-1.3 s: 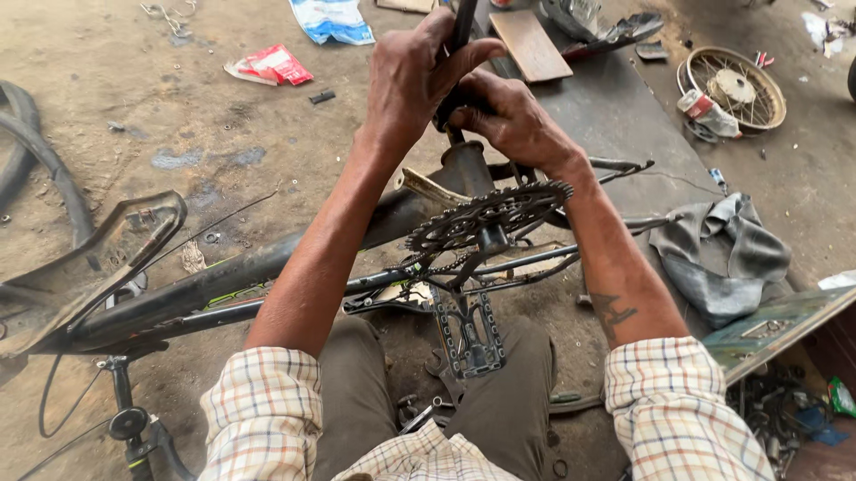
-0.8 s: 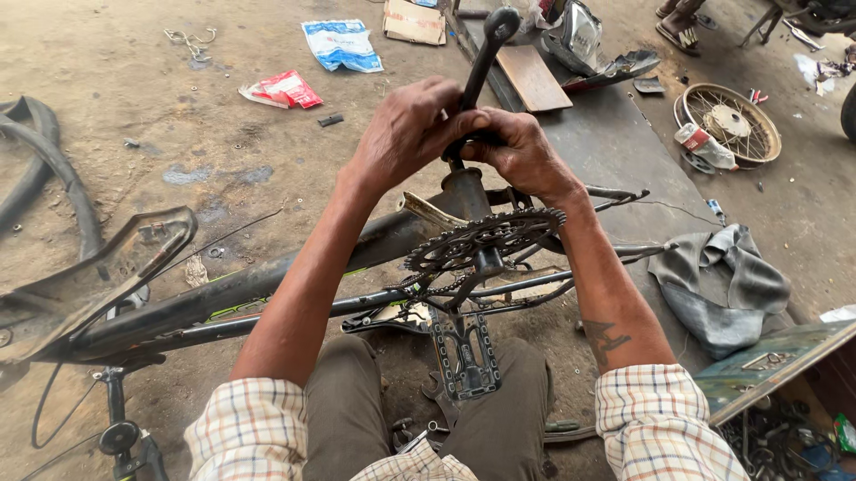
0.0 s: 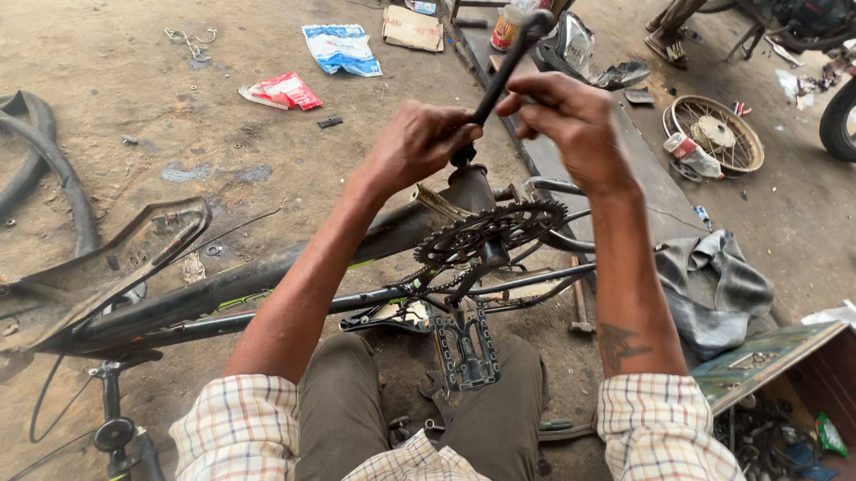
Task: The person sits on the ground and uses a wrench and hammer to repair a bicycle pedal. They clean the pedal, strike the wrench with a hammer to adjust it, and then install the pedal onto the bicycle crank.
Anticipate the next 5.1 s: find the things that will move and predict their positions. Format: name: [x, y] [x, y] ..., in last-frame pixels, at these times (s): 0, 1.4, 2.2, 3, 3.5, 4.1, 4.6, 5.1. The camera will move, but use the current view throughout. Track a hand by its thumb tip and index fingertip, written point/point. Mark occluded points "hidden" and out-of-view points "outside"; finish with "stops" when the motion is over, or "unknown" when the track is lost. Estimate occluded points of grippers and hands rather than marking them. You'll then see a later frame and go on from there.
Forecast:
small metal cotter pin: hidden [475, 131] [426, 130] [433, 149] [434, 150] [438, 156] [444, 156] [450, 154]
left hand: [474, 133]/[477, 123] [472, 141]/[459, 126] [415, 138]/[408, 129] [426, 154]/[417, 152] [426, 160]/[419, 149] [427, 165]/[424, 157] [439, 166]/[439, 155] [436, 158]/[464, 128]
right hand: [530, 108]/[519, 89] [478, 103]/[477, 94] [479, 92]/[480, 85] [480, 94]/[482, 84] [480, 92]/[480, 85] [478, 94]/[480, 85] [475, 102]/[478, 90] [483, 106]/[486, 89]

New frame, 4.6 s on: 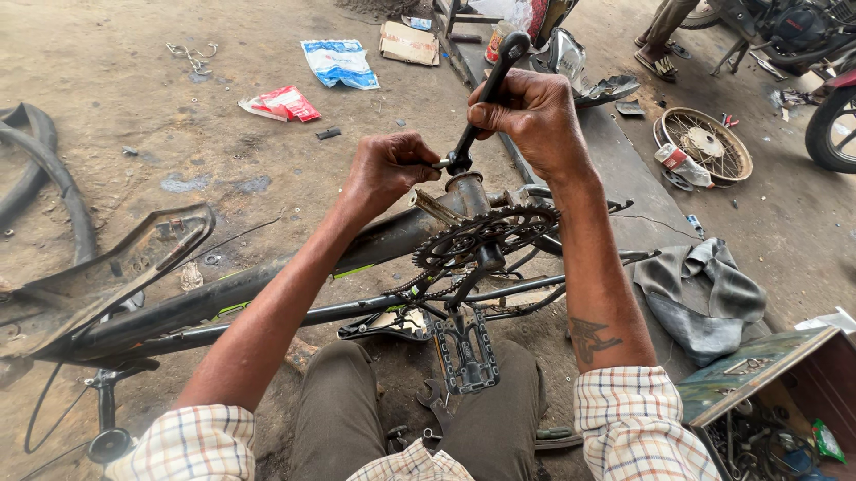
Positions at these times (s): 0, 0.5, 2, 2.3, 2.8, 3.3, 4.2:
black crank arm: [487, 99] [496, 96] [496, 106] [507, 105] [517, 123] [519, 122] [523, 146]
bicycle chain: [427, 289] [427, 289] [427, 289] [427, 289] [427, 289] [427, 289] [434, 304]
left hand: [435, 175]/[435, 164] [432, 166]/[459, 138] [438, 165]/[441, 168] [443, 164]/[448, 149] [455, 104]/[475, 144] [393, 293]/[410, 292] [394, 310]/[405, 307]
right hand: [468, 113]/[471, 102] [477, 116]/[480, 101] [476, 113]/[478, 108] [493, 106]/[492, 100] [529, 96]/[525, 99] [559, 99]/[575, 70] [570, 122]/[569, 119]

